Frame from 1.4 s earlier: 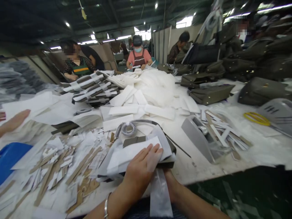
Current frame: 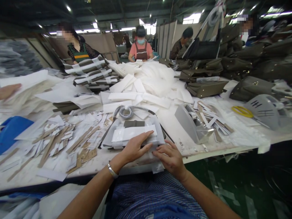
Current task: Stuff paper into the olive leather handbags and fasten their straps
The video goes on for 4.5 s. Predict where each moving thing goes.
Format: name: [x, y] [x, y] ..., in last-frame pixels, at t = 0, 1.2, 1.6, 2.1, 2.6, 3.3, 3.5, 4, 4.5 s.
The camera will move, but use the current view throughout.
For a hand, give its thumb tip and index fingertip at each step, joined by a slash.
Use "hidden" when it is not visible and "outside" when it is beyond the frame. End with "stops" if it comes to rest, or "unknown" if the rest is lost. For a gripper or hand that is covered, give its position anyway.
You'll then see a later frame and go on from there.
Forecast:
translucent wrapping strip: [156, 157] [155, 159] [154, 165] [152, 144] [151, 133] stops
piece of clear tape: hidden hidden hidden hidden hidden hidden hidden [199, 118] [219, 136]
left hand: [150, 146]/[153, 132] [149, 144]/[156, 136] [149, 144]/[156, 136] [150, 144]/[155, 138] [148, 142]/[150, 138] [146, 142]/[151, 135] stops
right hand: [160, 154]/[152, 154] [160, 162]/[152, 159] [162, 174]/[152, 172] [159, 146]/[151, 146] [150, 130]/[149, 131] [161, 124]/[159, 122] [197, 120]/[197, 118] [203, 115]/[199, 119] [237, 137]/[225, 138]

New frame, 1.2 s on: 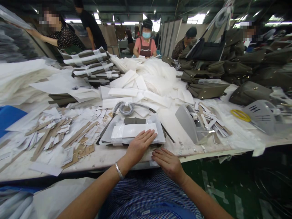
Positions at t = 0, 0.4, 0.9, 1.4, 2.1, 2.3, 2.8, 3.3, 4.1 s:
translucent wrapping strip: [154, 158] [153, 164] [153, 142] [151, 131] stops
piece of clear tape: hidden hidden hidden hidden hidden hidden [201, 119] [220, 138] [210, 148]
left hand: [149, 142]/[157, 134] [149, 142]/[157, 135] [150, 142]/[155, 136] [148, 140]/[150, 136] [146, 140]/[152, 133] stops
right hand: [159, 161]/[151, 157] [161, 172]/[152, 170] [160, 145]/[152, 145] [150, 128]/[149, 129] [162, 123]/[160, 120] [199, 121]/[199, 119] [205, 116]/[200, 120] [239, 140]/[226, 140] [215, 152]/[208, 149]

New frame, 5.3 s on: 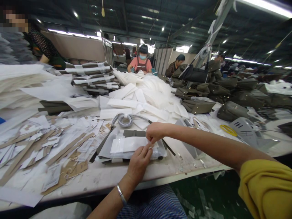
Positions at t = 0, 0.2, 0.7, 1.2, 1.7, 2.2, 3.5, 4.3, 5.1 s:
left hand: [150, 155]/[152, 150] [152, 156]/[155, 152] [152, 156]/[155, 150] [152, 155]/[155, 150] [153, 154]/[154, 152] [153, 151]/[153, 153] [151, 155]/[155, 152] [132, 155]/[134, 145] [102, 146]/[93, 140]
right hand: [152, 145]/[152, 142] [152, 144]/[151, 141] [151, 144]/[149, 138] [150, 141]/[148, 139] [149, 142]/[149, 141] [148, 138]/[147, 135] [144, 143]/[142, 132] [140, 144]/[139, 134] [158, 145]/[161, 136]

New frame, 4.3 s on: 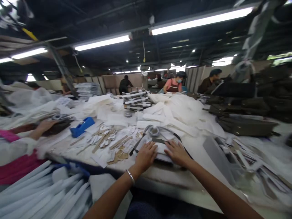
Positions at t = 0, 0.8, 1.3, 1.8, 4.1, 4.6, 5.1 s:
olive handbag wrapped in white paper: [160, 148] [163, 154] [150, 107] [141, 75] hidden [133, 94] [133, 94]
translucent wrapping strip: hidden [175, 155] [159, 102] [149, 66] hidden hidden hidden
olive leather handbag: [246, 126] [246, 126] hidden hidden [244, 133] [201, 118] [153, 102]
olive leather handbag: [228, 109] hidden hidden hidden [236, 91] [182, 94] [120, 97]
left hand: [158, 155]/[159, 148] [138, 144]/[133, 139] unknown
right hand: [165, 150]/[165, 143] [181, 153]/[186, 149] unknown

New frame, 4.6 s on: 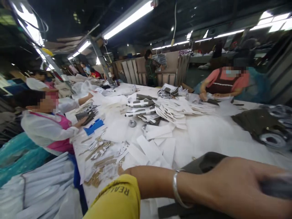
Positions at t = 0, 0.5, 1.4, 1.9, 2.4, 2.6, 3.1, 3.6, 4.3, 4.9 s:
olive leather handbag: outside [120, 149] hidden hidden hidden hidden hidden [122, 130] stops
olive leather handbag: [188, 165] [90, 126] hidden hidden hidden hidden hidden hidden [109, 118] [109, 118]
olive leather handbag with gold clasp: hidden hidden hidden hidden hidden hidden hidden outside [112, 197] [111, 201]

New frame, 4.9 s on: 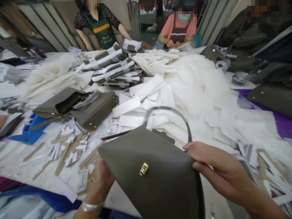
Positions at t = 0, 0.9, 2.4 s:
olive leather handbag with gold clasp: [151, 173] outside [154, 218]
left hand: [107, 142]/[116, 146] outside [134, 213]/[149, 205]
right hand: [193, 163]/[185, 164] outside [174, 213]/[158, 198]

